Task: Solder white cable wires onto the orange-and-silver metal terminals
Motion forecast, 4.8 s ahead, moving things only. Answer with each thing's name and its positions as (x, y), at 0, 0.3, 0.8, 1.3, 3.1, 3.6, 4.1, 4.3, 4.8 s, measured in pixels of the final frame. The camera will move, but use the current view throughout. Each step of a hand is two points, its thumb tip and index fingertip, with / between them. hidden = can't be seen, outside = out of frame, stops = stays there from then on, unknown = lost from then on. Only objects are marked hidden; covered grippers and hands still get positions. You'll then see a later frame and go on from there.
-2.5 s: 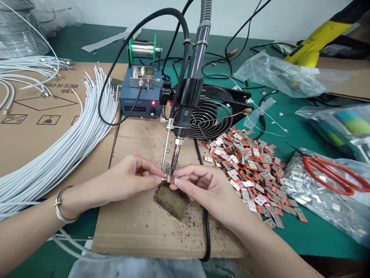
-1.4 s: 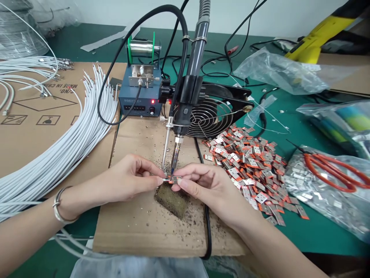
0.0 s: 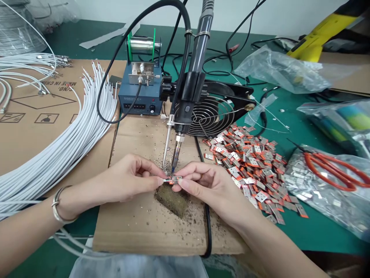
left hand: (166, 179)/(166, 185) (166, 179)/(166, 183) (167, 178)/(163, 185) (168, 181)/(163, 187) (65, 158)/(52, 157) outside unknown

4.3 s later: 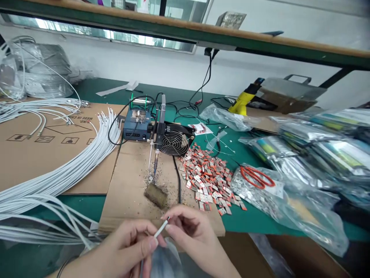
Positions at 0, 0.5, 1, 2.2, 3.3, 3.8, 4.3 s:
white cable: (158, 232) (158, 237) (153, 239) (151, 247) (138, 224) (140, 214) (117, 215)
left hand: (163, 230)/(161, 247) (158, 240)/(153, 252) (152, 241)/(153, 248) (155, 243)/(149, 264) (143, 219)/(137, 234) (142, 213)/(141, 213) (150, 178)/(150, 184)
right hand: (166, 224)/(162, 221) (159, 231)/(164, 241) (153, 236)/(152, 238) (154, 243)/(154, 253) (190, 187)/(188, 191) (190, 183)/(191, 185) (158, 180)/(158, 178)

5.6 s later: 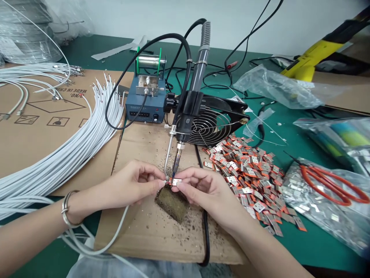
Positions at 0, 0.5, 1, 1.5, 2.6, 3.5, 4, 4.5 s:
left hand: (168, 183)/(165, 189) (168, 184)/(165, 189) (167, 184)/(166, 189) (167, 187)/(168, 194) (167, 185)/(167, 191) (168, 186)/(167, 194) (168, 186)/(168, 194) (169, 187)/(170, 196)

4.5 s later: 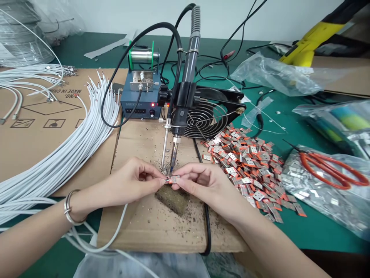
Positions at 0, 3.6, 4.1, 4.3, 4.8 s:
left hand: (167, 182)/(169, 190) outside outside outside outside
right hand: (173, 180)/(172, 177) outside outside outside outside

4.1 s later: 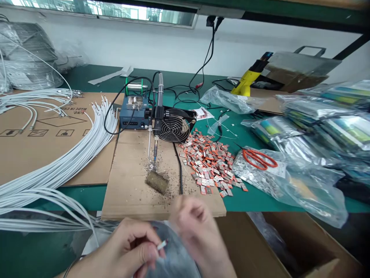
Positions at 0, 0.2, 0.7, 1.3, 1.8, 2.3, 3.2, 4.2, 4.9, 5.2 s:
white cable: (161, 246) (146, 232) (153, 230) (154, 230) (160, 222) (157, 226) (151, 221) (132, 232) (131, 199) (132, 198)
left hand: (161, 247)/(157, 262) (149, 232)/(147, 249) (157, 231)/(149, 253) (155, 231)/(146, 245) (166, 229)/(151, 239) (164, 230)/(148, 241) (153, 221)/(147, 230) (144, 214)/(138, 220) (153, 168)/(150, 170) (153, 168)/(151, 170)
right hand: (187, 214)/(191, 222) (163, 218)/(165, 218) (151, 235)/(160, 239) (160, 229)/(160, 234) (169, 214)/(171, 222) (157, 220)/(161, 230) (180, 204)/(161, 207) (194, 174)/(193, 176) (155, 168)/(156, 165) (155, 166)/(156, 165)

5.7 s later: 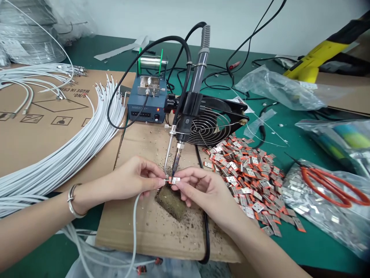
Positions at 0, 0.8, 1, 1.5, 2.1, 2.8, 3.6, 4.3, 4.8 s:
right hand: (173, 183)/(173, 179) (176, 184)/(175, 178) (174, 182)/(173, 177) (173, 184)/(174, 177) (177, 184)/(175, 179) (175, 184)/(174, 180) (176, 185)/(175, 182) (175, 189)/(174, 184) (177, 186)/(172, 187)

